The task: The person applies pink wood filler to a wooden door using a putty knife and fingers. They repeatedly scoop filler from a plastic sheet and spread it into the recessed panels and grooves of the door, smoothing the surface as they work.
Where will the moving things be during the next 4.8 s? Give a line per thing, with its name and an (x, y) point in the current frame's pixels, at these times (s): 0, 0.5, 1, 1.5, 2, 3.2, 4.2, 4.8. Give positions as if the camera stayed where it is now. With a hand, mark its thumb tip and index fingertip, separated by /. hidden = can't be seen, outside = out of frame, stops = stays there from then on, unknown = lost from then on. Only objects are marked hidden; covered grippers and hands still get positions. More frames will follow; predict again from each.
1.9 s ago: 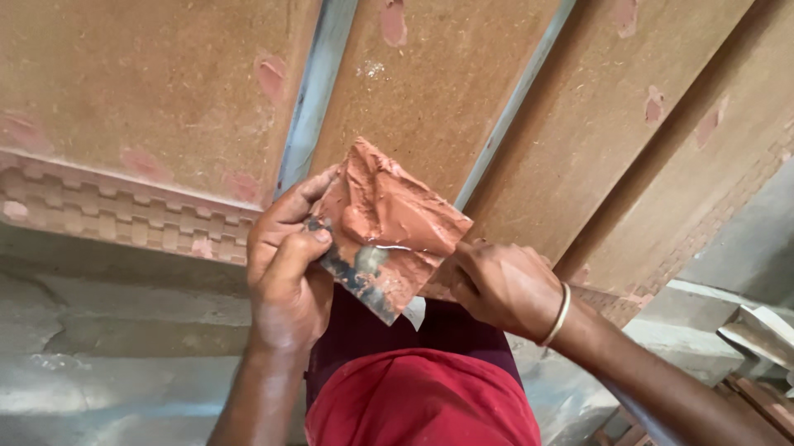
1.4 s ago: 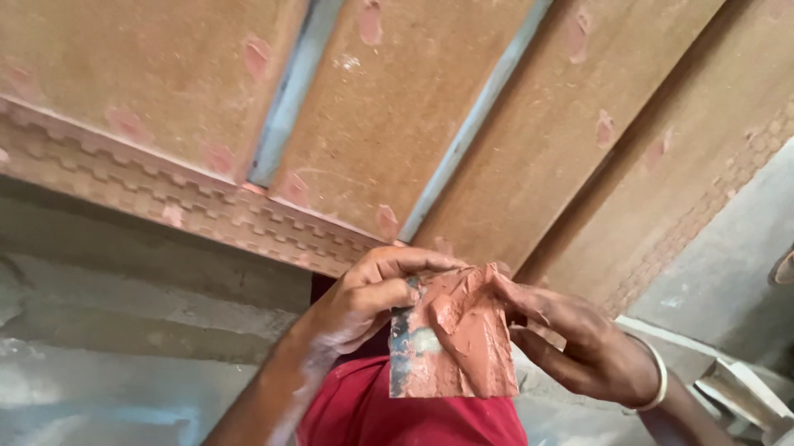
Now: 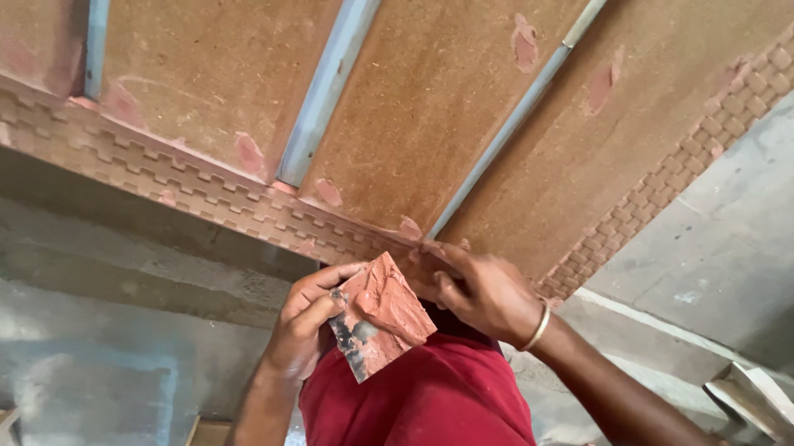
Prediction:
metal scraper blade with pink filler: (377, 316) (376, 318) (374, 322) (386, 316) (430, 372) outside outside outside
left hand: (339, 297)/(368, 267) (338, 304)/(366, 272) (336, 306)/(363, 276) (347, 305)/(374, 272) (389, 340)/(420, 310) outside outside outside
right hand: (447, 284)/(424, 249) (429, 288)/(430, 242) (441, 288)/(411, 252) (457, 275)/(437, 241) (475, 385)/(439, 328) outside outside outside

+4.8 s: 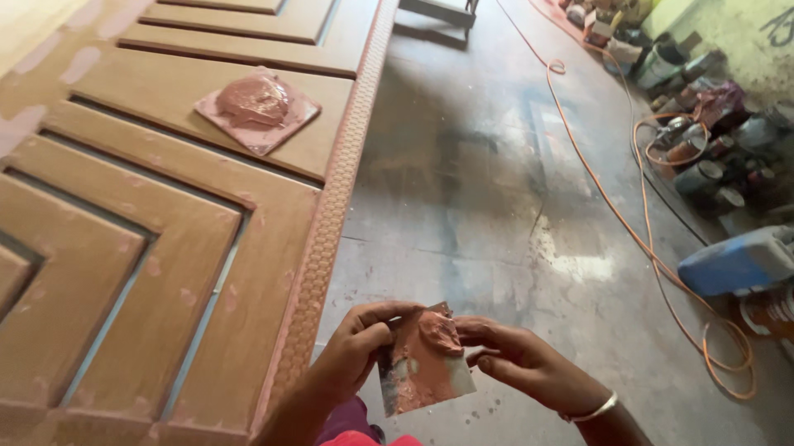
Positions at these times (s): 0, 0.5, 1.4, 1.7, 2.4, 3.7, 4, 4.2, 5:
metal scraper blade with pink filler: (423, 361) (427, 267) (503, 163) (492, 156) (375, 145) (315, 348) outside outside outside
left hand: (389, 337)/(421, 314) (399, 245)/(423, 233) (478, 155)/(489, 138) (469, 147)/(479, 131) (348, 142)/(354, 130) (288, 376)/(274, 352) outside outside outside
right hand: (481, 364)/(454, 331) (498, 252)/(470, 228) (533, 145)/(516, 107) (527, 131)/(507, 112) (401, 108)/(381, 108) (309, 267)/(290, 304) (253, 399)/outside outside outside

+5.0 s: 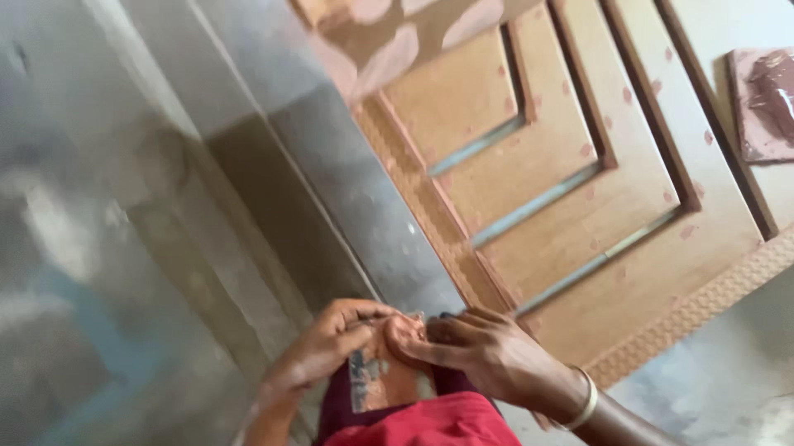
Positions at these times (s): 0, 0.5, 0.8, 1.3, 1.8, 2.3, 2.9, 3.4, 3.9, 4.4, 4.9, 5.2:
metal scraper blade with pink filler: (388, 363) (438, 155) (470, 86) (462, 67) (466, 77) (467, 86) (464, 96) (487, 112) (470, 99) (478, 109) (473, 112) (470, 114)
left hand: (382, 321)/(403, 315) (418, 125)/(443, 123) (448, 69)/(471, 68) (443, 60)/(465, 59) (448, 71)/(469, 68) (447, 81)/(468, 76) (445, 88)/(464, 85) (474, 100)/(494, 99) (447, 92)/(466, 85) (455, 100)/(474, 93) (454, 103)/(473, 97) (451, 105)/(470, 99)
right hand: (449, 357)/(398, 339) (516, 151)/(503, 127) (526, 58)/(516, 49) (524, 19)/(505, 23) (530, 62)/(509, 62) (540, 60)/(525, 60) (548, 95)/(524, 96) (528, 118)/(508, 97) (535, 93)/(517, 83) (545, 79)/(515, 73) (553, 130)/(531, 129) (557, 112)/(535, 120)

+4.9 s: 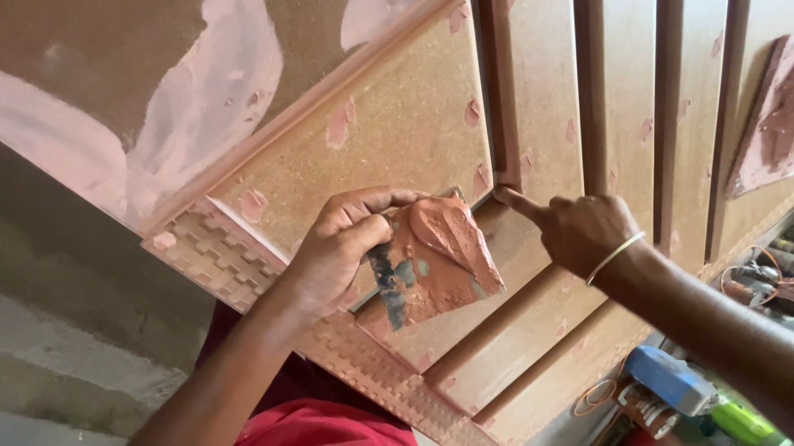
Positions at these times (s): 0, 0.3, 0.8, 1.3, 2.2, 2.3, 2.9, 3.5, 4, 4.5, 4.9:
metal scraper blade with pink filler: (433, 261) (427, 266) (430, 265) (429, 257) (401, 243) (411, 260) (407, 246) (388, 247) (366, 243) (368, 250) (347, 247)
left hand: (389, 230)/(426, 208) (383, 236)/(420, 214) (383, 237)/(422, 213) (377, 226)/(413, 203) (353, 214)/(397, 192) (372, 226)/(417, 210) (372, 216)/(409, 204) (350, 214)/(391, 197) (320, 204)/(371, 184) (327, 217)/(373, 198) (300, 216)/(342, 189)
right hand: (547, 217)/(507, 189) (562, 197)/(517, 184) (561, 201)/(511, 186) (557, 223)/(516, 185) (463, 305)/(466, 303) (504, 290)/(488, 245) (520, 313)/(479, 280) (498, 250)/(497, 188) (409, 349)/(403, 321) (467, 284)/(470, 228) (392, 359)/(388, 307)

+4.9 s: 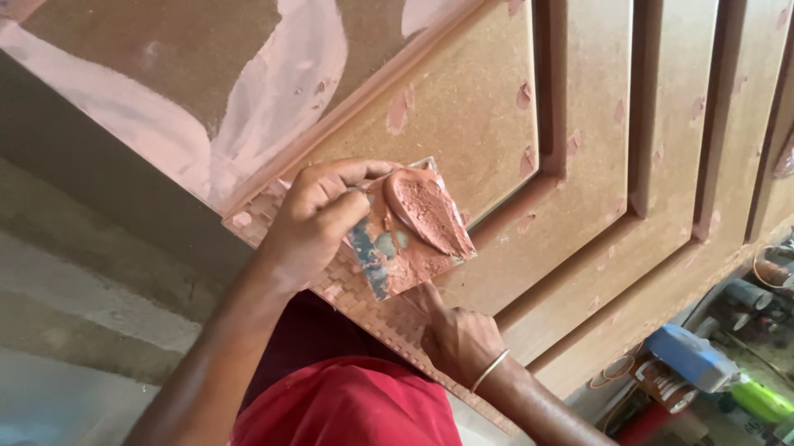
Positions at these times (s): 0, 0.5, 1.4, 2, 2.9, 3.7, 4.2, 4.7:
metal scraper blade with pink filler: (407, 230) (404, 234) (509, 296) (522, 204) (525, 219) (532, 187) (573, 163) (600, 109)
left hand: (365, 202)/(401, 177) (359, 207)/(397, 183) (486, 266)/(525, 256) (518, 163)/(530, 157) (558, 171)/(562, 191) (575, 151)/(569, 163) (622, 136)/(599, 145) (650, 86)/(621, 93)
right hand: (432, 332)/(428, 284) (460, 318)/(434, 273) (575, 307)/(561, 265) (503, 339)/(516, 287) (381, 259)/(420, 274) (390, 258)/(420, 290) (432, 236)/(442, 258) (548, 175)/(508, 189)

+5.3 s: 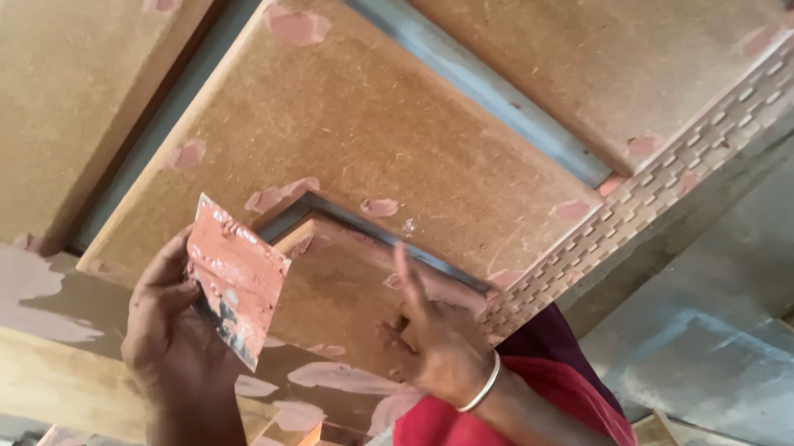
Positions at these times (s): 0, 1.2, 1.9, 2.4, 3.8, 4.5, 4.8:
metal scraper blade with pink filler: (237, 280) (293, 369) (454, 406) (450, 407) (151, 295) (113, 291) (87, 299)
left hand: (177, 290)/(204, 231) (256, 349)/(276, 310) (409, 380)/(429, 348) (404, 395)/(426, 363) (108, 317)/(108, 275) (76, 322)/(74, 277) (50, 333)/(47, 290)
right hand: (374, 334)/(404, 245) (346, 300)/(368, 220) (510, 413)/(468, 354) (500, 389)/(418, 374) (369, 268)/(369, 196) (292, 331)/(266, 266) (299, 303)/(271, 236)

